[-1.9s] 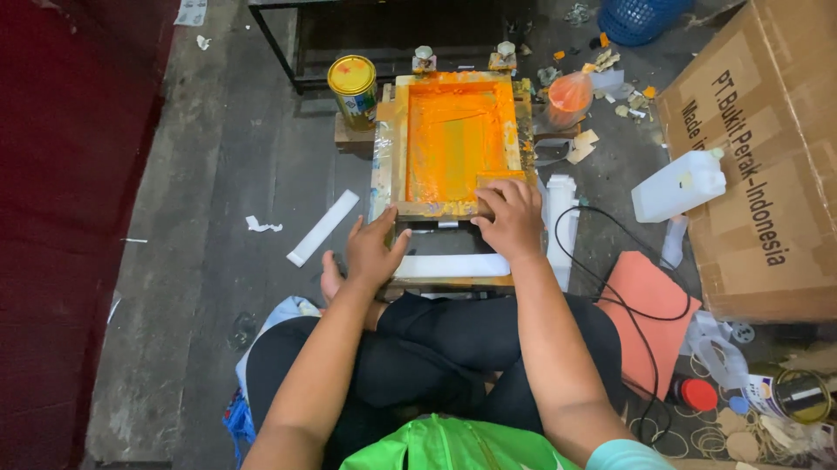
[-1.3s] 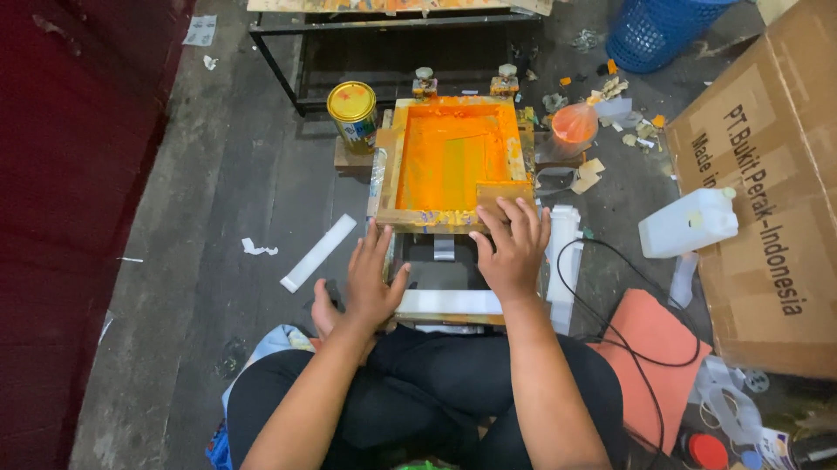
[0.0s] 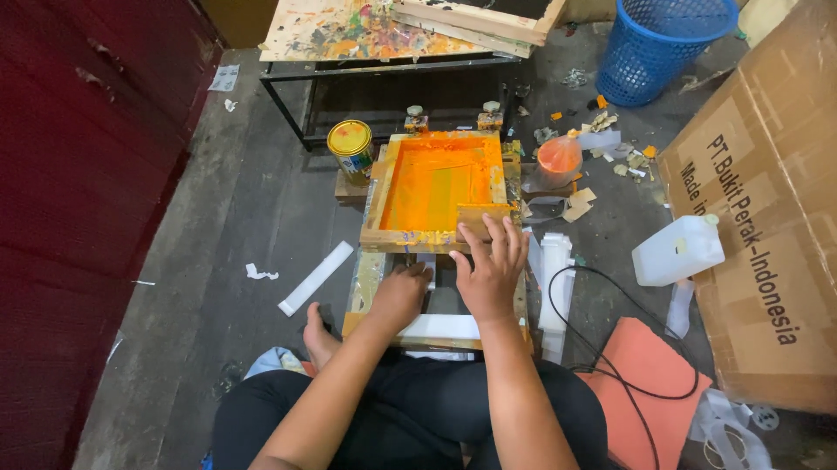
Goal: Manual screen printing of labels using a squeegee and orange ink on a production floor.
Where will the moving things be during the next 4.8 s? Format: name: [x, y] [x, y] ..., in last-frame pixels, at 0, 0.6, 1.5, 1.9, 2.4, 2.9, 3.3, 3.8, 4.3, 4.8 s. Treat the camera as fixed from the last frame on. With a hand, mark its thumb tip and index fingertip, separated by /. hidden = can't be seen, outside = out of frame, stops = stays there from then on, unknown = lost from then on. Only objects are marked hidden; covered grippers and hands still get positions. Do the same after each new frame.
wooden screen printing frame with orange ink: [437, 191] [441, 192] [421, 205] [420, 205] [412, 208] stops
translucent white label strip: [426, 270] [421, 265] [406, 289] [412, 286] [407, 275] [412, 266] [419, 272] [444, 302] [463, 319] [463, 316]
left hand: [421, 287]/[431, 275] [412, 291]/[418, 282] [341, 283]/[348, 280] [337, 286]/[344, 286] [338, 272]/[347, 267] [341, 274]/[347, 268] [345, 277]/[352, 278] [369, 293]/[374, 292] [388, 304]/[391, 306] [387, 304]/[386, 308]
right hand: [451, 250]/[457, 229] [452, 250]/[457, 229] [445, 278]/[444, 243] [452, 273]/[441, 249] [437, 280]/[439, 276] [443, 259]/[442, 266] [424, 274]/[425, 271] [378, 302]/[372, 264] [381, 306]/[365, 277] [391, 302]/[371, 278]

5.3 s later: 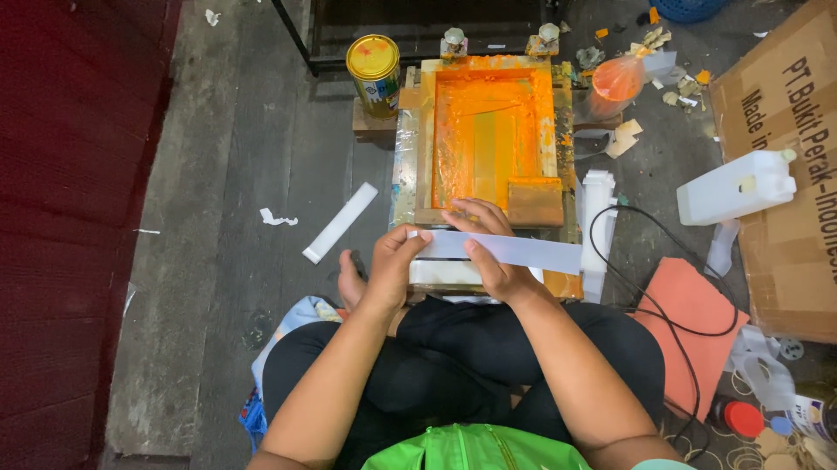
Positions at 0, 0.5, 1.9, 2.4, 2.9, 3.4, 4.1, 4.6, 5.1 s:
translucent white label strip: [497, 249] [465, 239] [419, 217] [417, 215] [409, 217] [414, 232] [415, 234] [407, 232] [414, 229]
left hand: [428, 236]/[425, 241] [394, 231]/[405, 230] [358, 210]/[358, 223] [357, 204]/[357, 214] [375, 223]/[394, 181] [436, 237]/[436, 198] [452, 237]/[449, 215] [439, 230]/[437, 212] [429, 225]/[429, 209]
right hand: [468, 240]/[440, 213] [474, 236]/[446, 209] [491, 217]/[483, 202] [493, 217]/[487, 204] [488, 223]/[486, 208] [463, 242]/[459, 229] [456, 244]/[458, 233] [466, 239]/[468, 229] [489, 229]/[491, 219]

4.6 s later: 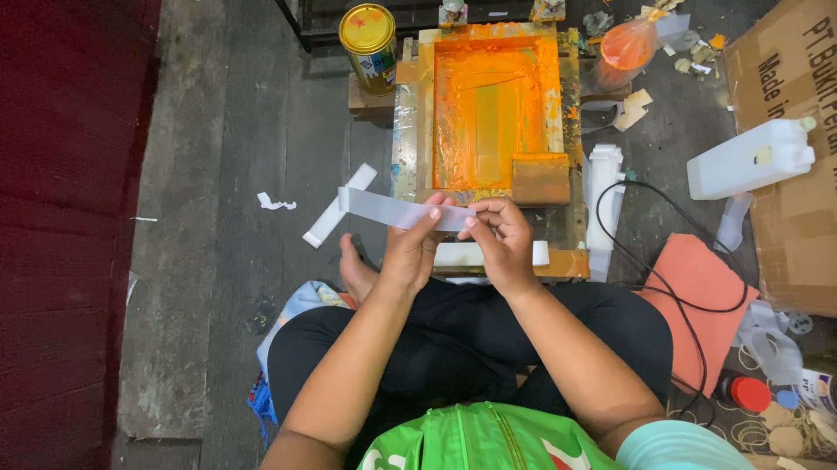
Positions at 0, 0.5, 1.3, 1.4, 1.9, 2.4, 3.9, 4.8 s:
translucent white label strip: [405, 214] [413, 211] [439, 204] [443, 203] [463, 193] [467, 182] [474, 196] [505, 227]
left hand: [439, 212]/[437, 193] [429, 206]/[428, 189] [414, 202]/[414, 185] [411, 201]/[412, 184] [398, 196]/[397, 180] [395, 192]/[393, 181] [394, 206]/[387, 188] [446, 226]/[440, 211]
right hand: [467, 220]/[469, 209] [491, 209]/[493, 198] [520, 198]/[523, 187] [525, 196]/[528, 187] [546, 189]/[546, 181] [539, 186]/[540, 181] [483, 223]/[488, 167] [473, 223]/[463, 174]

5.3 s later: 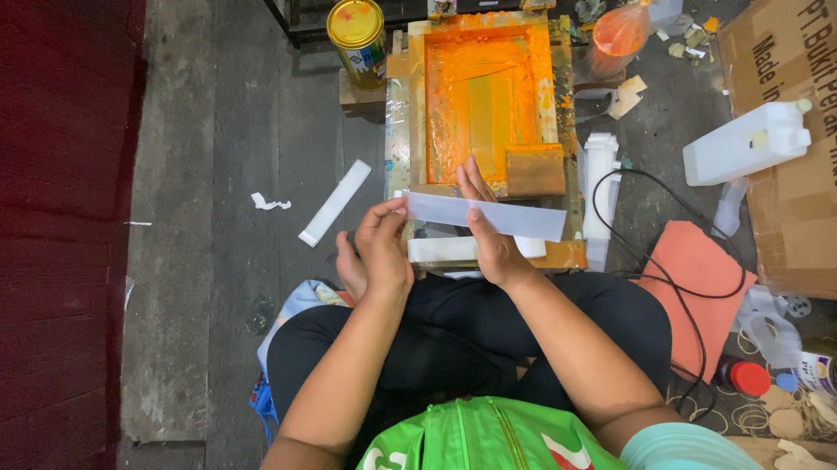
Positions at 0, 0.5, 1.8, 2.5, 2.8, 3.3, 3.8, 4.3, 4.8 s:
translucent white label strip: [481, 215] [435, 202] [406, 205] [420, 221] [410, 221] [412, 216] [437, 204] [459, 189] [391, 205]
left hand: [403, 211]/[402, 199] [364, 203]/[361, 192] [384, 204]/[389, 166] [449, 221]/[452, 193] [448, 217]/[455, 195] [424, 208]/[434, 188] [402, 202]/[412, 180] [397, 196]/[400, 180] [334, 208]/[331, 199]
right hand: [473, 211]/[458, 166] [480, 206]/[465, 162] [471, 205]/[466, 199] [440, 231]/[444, 232] [440, 230]/[446, 233] [467, 212]/[469, 214] [494, 194]/[498, 196] [520, 182]/[524, 179] [462, 201]/[466, 193]

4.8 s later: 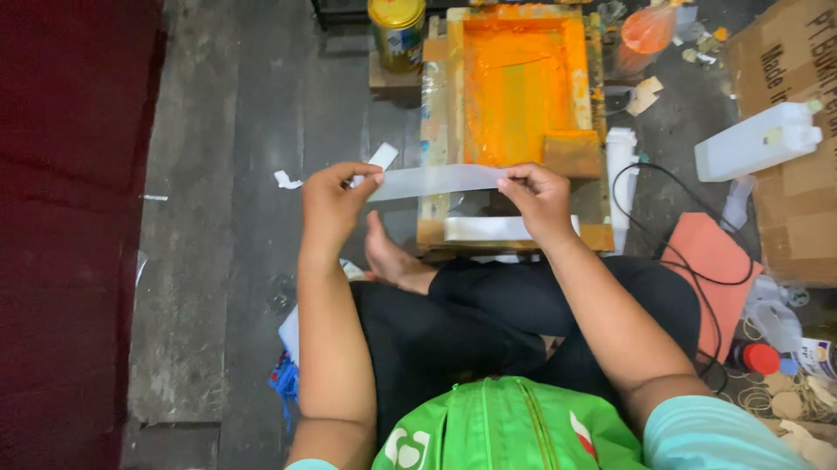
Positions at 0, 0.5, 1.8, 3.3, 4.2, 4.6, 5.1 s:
translucent white label strip: [435, 180] [356, 156] [362, 166] [350, 175] stops
translucent white label strip: hidden hidden hidden [500, 220] [493, 215] [497, 218] [506, 172]
left hand: [376, 182]/[375, 172] [319, 191]/[320, 183] [339, 199]/[331, 188] [463, 244]/[461, 194] [453, 230]/[450, 201] [452, 233]/[451, 203] [457, 188]/[441, 149]
right hand: [498, 183]/[502, 175] [396, 122]/[388, 114] [388, 146]/[388, 122] [525, 232]/[528, 185] [530, 227]/[527, 202] [535, 228]/[531, 203] [547, 186]/[544, 151]

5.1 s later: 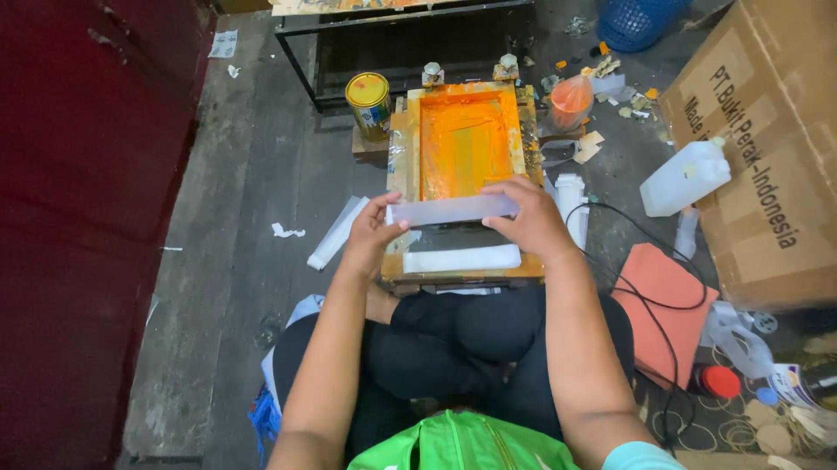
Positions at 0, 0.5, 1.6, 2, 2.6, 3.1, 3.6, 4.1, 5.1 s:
translucent white label strip: [451, 210] [439, 203] [477, 224] [463, 219] [426, 210] [402, 206] [400, 204] [391, 224] [411, 214]
left hand: [410, 226]/[398, 194] [384, 210]/[381, 202] [420, 233]/[418, 232] [406, 222]/[403, 221] [371, 206]/[370, 208] [350, 201]/[347, 205] [345, 203]/[359, 185] [420, 225]/[424, 205] [389, 215]/[392, 206]
right hand: [488, 220]/[481, 190] [472, 200]/[484, 173] [431, 223]/[422, 213] [441, 216]/[433, 207] [450, 209]/[444, 202] [450, 205]/[443, 204] [461, 204]/[451, 192] [437, 224]/[427, 210] [466, 207]/[459, 195]

